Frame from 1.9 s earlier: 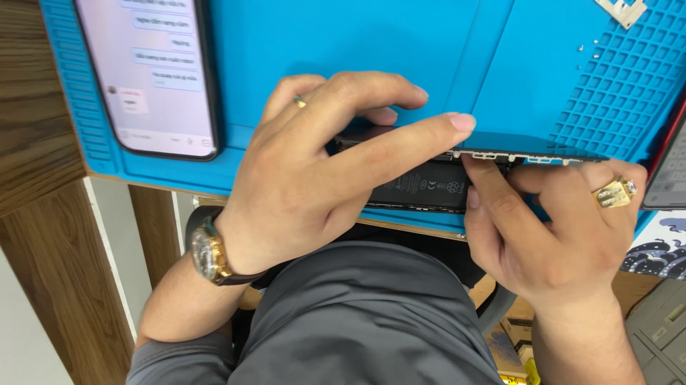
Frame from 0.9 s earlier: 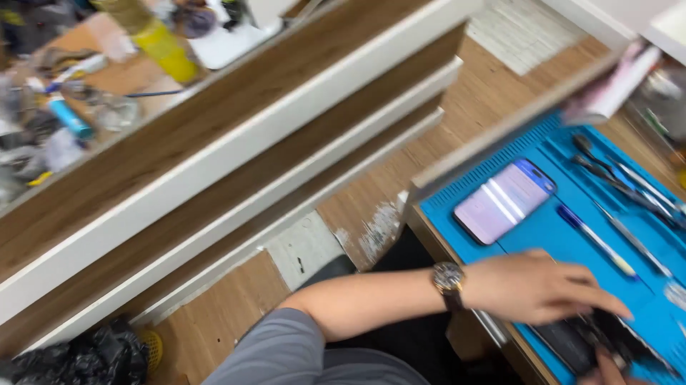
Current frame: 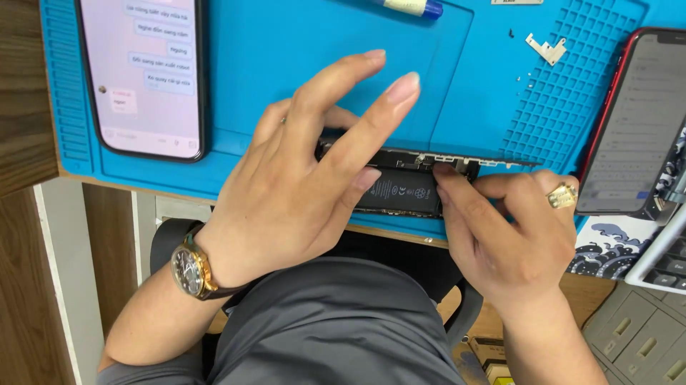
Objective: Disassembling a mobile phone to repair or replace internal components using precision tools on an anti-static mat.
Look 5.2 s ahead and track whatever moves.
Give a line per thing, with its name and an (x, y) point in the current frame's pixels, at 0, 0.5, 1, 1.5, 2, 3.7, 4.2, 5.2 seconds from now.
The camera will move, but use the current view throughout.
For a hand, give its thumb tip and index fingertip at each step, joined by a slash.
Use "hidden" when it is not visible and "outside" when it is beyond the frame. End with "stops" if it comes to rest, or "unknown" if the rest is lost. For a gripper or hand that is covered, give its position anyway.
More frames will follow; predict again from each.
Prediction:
black phone with loose screen: (402, 182) (415, 160) (415, 155) (419, 156) (422, 161) (427, 164) (418, 163) (411, 264)
left hand: (366, 153)/(400, 99) (367, 137)/(408, 106) (368, 131)/(408, 106) (358, 130)/(412, 108) (374, 133)/(415, 113) (400, 136)/(412, 99) (366, 134)/(409, 122) (394, 236)/(410, 213)
right hand: (452, 173)/(442, 171) (439, 176)/(432, 181) (438, 188)/(440, 188) (440, 195)/(441, 186) (429, 199)/(438, 190) (480, 187)/(501, 191) (417, 203)/(426, 195) (466, 289)/(458, 270)

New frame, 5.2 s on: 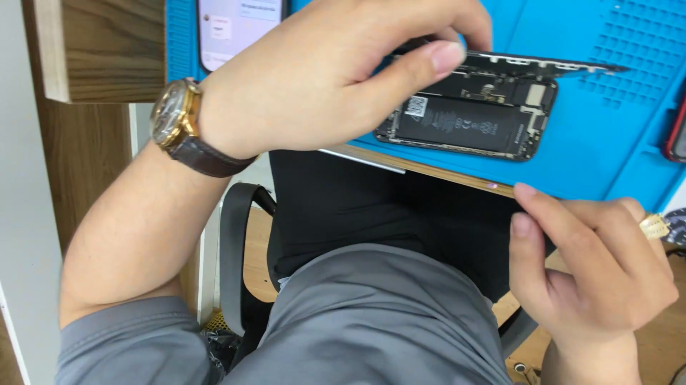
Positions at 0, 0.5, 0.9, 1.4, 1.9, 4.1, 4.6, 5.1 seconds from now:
black phone with loose screen: (469, 107) (447, 100) (414, 93) (415, 78) (435, 52) (421, 50) (427, 55) (437, 61)
yellow rubber air blower: hidden hidden hidden hidden hidden hidden (540, 214) (503, 203)
left hand: (456, 48)/(472, 61) (397, 125)/(447, 69) (397, 52)/(455, 55) (391, 88)/(443, 7) (449, 95)/outside (394, 142)/(394, 19) (399, 144)/(397, 24) (405, 148)/(404, 40)
right hand: (527, 208)/(519, 190) (457, 224)/(441, 216) (414, 220)/(402, 207) (446, 208)/(478, 136) (477, 164)/(480, 59) unknown

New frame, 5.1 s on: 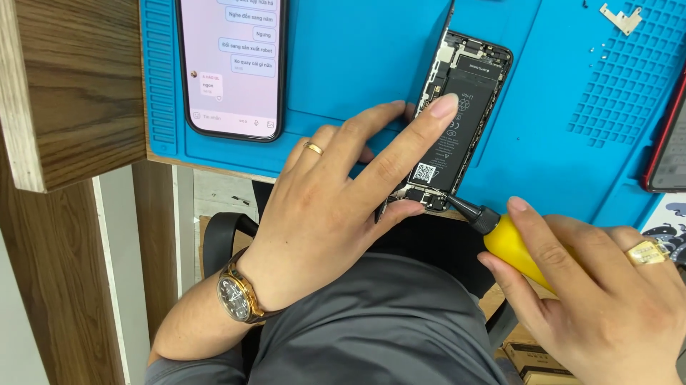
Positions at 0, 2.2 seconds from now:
black phone with loose screen: (456, 120) (420, 152)
left hand: (420, 200)/(434, 114) (272, 36)/outside
right hand: (487, 267)/(513, 201) (669, 27)/outside

